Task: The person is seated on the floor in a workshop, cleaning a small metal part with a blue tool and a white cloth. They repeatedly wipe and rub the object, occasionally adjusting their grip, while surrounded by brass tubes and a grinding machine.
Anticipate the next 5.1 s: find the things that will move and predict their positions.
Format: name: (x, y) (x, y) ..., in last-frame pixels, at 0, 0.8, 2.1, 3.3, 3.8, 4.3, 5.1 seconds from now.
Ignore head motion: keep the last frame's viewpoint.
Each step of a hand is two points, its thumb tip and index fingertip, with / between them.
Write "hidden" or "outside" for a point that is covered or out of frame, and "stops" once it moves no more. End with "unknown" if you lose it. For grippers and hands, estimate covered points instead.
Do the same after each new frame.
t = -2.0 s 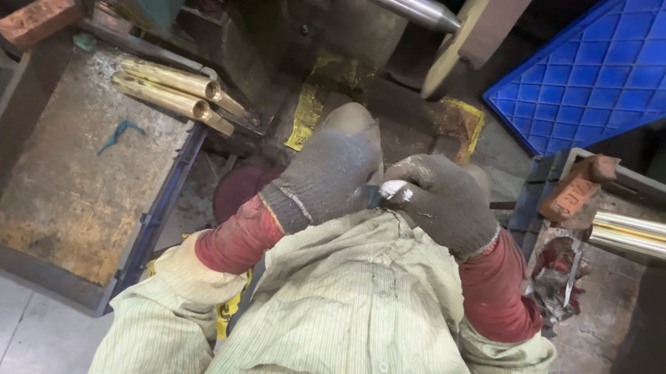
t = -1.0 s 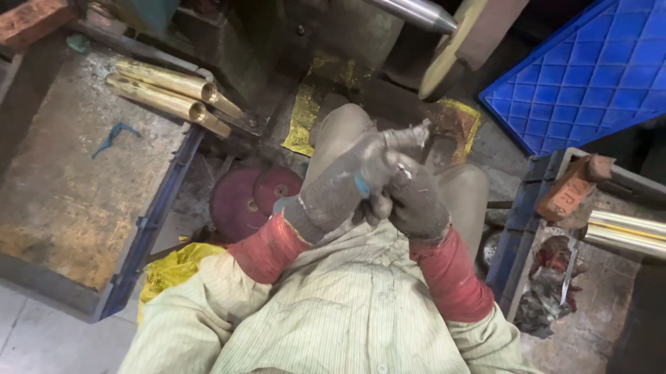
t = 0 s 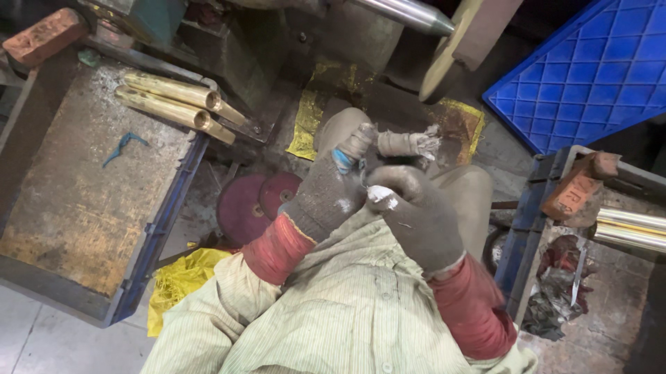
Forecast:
thin flat metal blade: (579, 274) (579, 274) (579, 274) hidden (407, 189) (398, 194) (401, 199)
left hand: (375, 151)/(385, 128) (384, 118)/(401, 108) (342, 139)/(378, 126) (435, 136)/(477, 130) (409, 123)/(468, 137) (411, 132)/(472, 151) (411, 142)/(465, 158)
right hand: (371, 196)/(367, 181) (357, 190)/(373, 194) (449, 202)/(447, 191) outside/(658, 275) (421, 218)/(406, 222) (412, 217)/(399, 228) (410, 221)/(399, 226)

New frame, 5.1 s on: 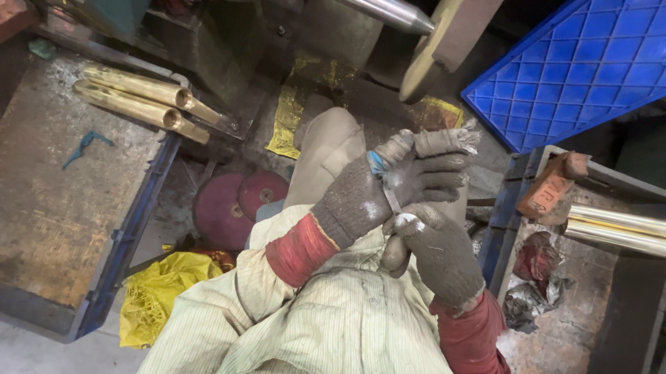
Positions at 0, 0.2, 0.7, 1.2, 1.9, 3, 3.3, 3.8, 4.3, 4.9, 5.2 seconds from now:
thin flat metal blade: (392, 201) (382, 212) (389, 196) (390, 196) (390, 195) (390, 191) (383, 197) (379, 197) (385, 190) (386, 189) (374, 195)
left hand: (404, 143)/(455, 159) (395, 149)/(455, 153) (408, 140)/(458, 158) (403, 133)/(454, 148) (402, 132)/(451, 150) (401, 164)/(436, 151) (399, 151)/(442, 155) (427, 143)/(445, 154) (389, 138)/(435, 171) (376, 131)/(425, 157) (377, 132)/(425, 161)
right hand: (403, 222)/(392, 228) (401, 245)/(390, 244) (400, 216)/(387, 227) (403, 217)/(388, 228) (400, 217)/(388, 227) (402, 219)/(390, 217) (395, 225)/(386, 225) (389, 220)/(383, 226) (389, 215)/(376, 221) (390, 212)/(380, 217) (388, 223)/(381, 223)

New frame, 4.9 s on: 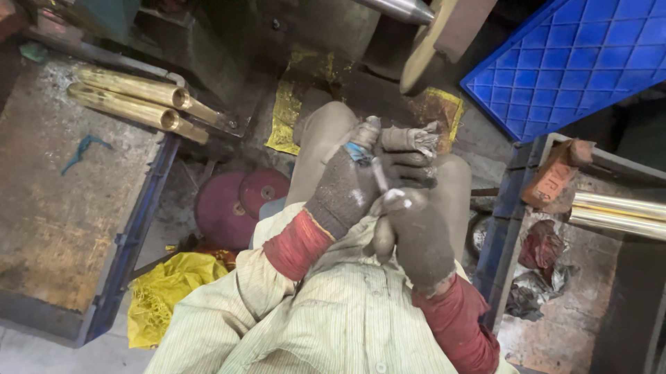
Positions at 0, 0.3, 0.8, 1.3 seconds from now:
thin flat metal blade: (381, 178) (369, 184) (369, 181) (363, 171)
left hand: (368, 120)/(419, 144) (370, 120)/(419, 149) (376, 120)/(425, 152) (376, 139)/(416, 164)
right hand: (385, 202)/(376, 206) (384, 212)/(377, 213) (368, 216)/(367, 213) (372, 197)/(365, 208)

